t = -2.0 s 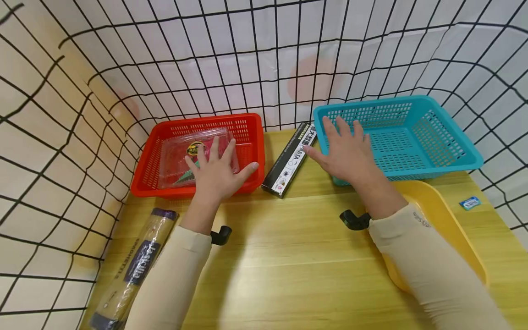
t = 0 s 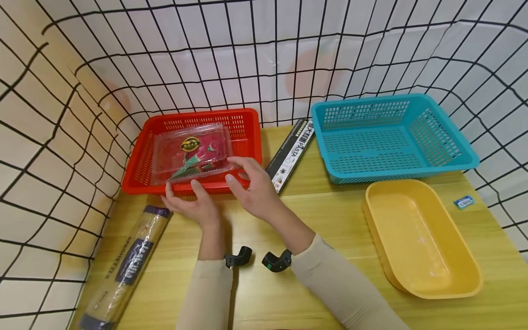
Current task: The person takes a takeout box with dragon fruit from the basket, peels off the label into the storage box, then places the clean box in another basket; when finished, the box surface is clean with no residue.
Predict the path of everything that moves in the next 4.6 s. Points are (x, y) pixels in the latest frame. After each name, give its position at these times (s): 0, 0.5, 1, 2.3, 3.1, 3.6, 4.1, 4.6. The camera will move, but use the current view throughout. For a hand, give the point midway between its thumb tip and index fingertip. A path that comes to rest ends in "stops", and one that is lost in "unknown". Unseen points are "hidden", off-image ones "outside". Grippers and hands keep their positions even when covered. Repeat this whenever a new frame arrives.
clear plastic box with dragon fruit: (192, 154) (192, 154) (192, 154) (190, 154) (190, 154) (189, 153) (194, 149) (198, 136)
round black and yellow label sticker: (191, 144) (191, 144) (191, 144) (190, 144) (190, 145) (187, 145) (191, 140) (193, 125)
right hand: (232, 169) (219, 139) (219, 135) (220, 141) (224, 143) (223, 141) (228, 134) (237, 118)

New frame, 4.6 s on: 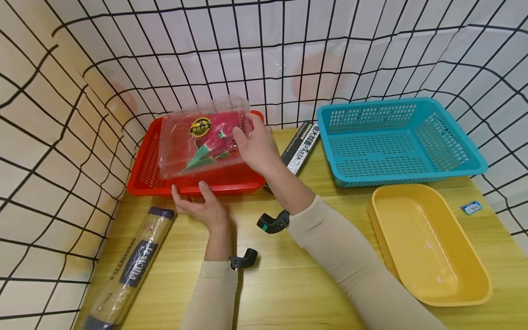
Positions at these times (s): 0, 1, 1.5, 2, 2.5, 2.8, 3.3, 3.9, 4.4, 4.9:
clear plastic box with dragon fruit: (205, 138) (255, 150) (273, 175) (283, 210) (298, 222) (302, 226) (306, 229) stops
round black and yellow label sticker: (200, 127) (256, 141) (279, 167) (289, 200) (302, 213) (306, 217) (307, 221) stops
right hand: (244, 120) (307, 144) (331, 172) (337, 202) (348, 217) (352, 220) (353, 224) (350, 223) (351, 222) (362, 206)

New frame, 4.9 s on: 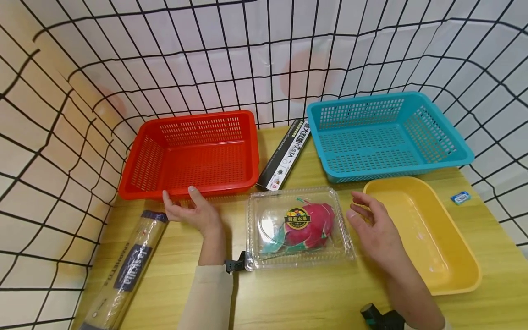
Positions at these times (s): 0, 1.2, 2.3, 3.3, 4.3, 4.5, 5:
round black and yellow label sticker: (297, 218) (297, 218) (297, 218) (297, 219) (301, 218) (305, 207) (318, 192)
left hand: (181, 188) (251, 202) (267, 210) unknown
right hand: (353, 201) (301, 204) (297, 213) (301, 210) (306, 207) (313, 199) (332, 189)

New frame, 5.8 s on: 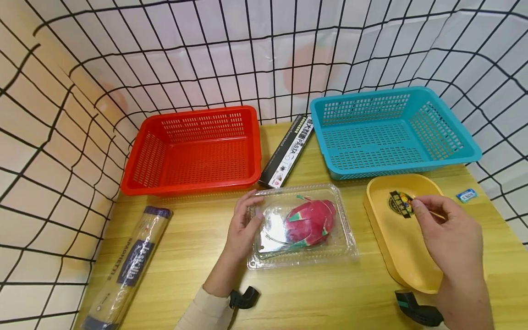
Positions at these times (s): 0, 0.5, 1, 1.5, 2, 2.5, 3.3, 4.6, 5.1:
round black and yellow label sticker: (402, 204) (404, 240) stops
right hand: (415, 203) (414, 213) (437, 202) (440, 166) (412, 159) (397, 169) stops

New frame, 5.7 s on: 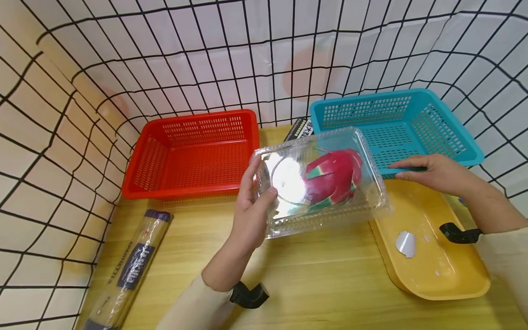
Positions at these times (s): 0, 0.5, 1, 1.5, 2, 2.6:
clear plastic box with dragon fruit: (319, 182) (363, 142) (379, 124) (383, 133) (391, 138) (387, 140)
left hand: (271, 171) (314, 130) (343, 106) (357, 114) (360, 120) (365, 124)

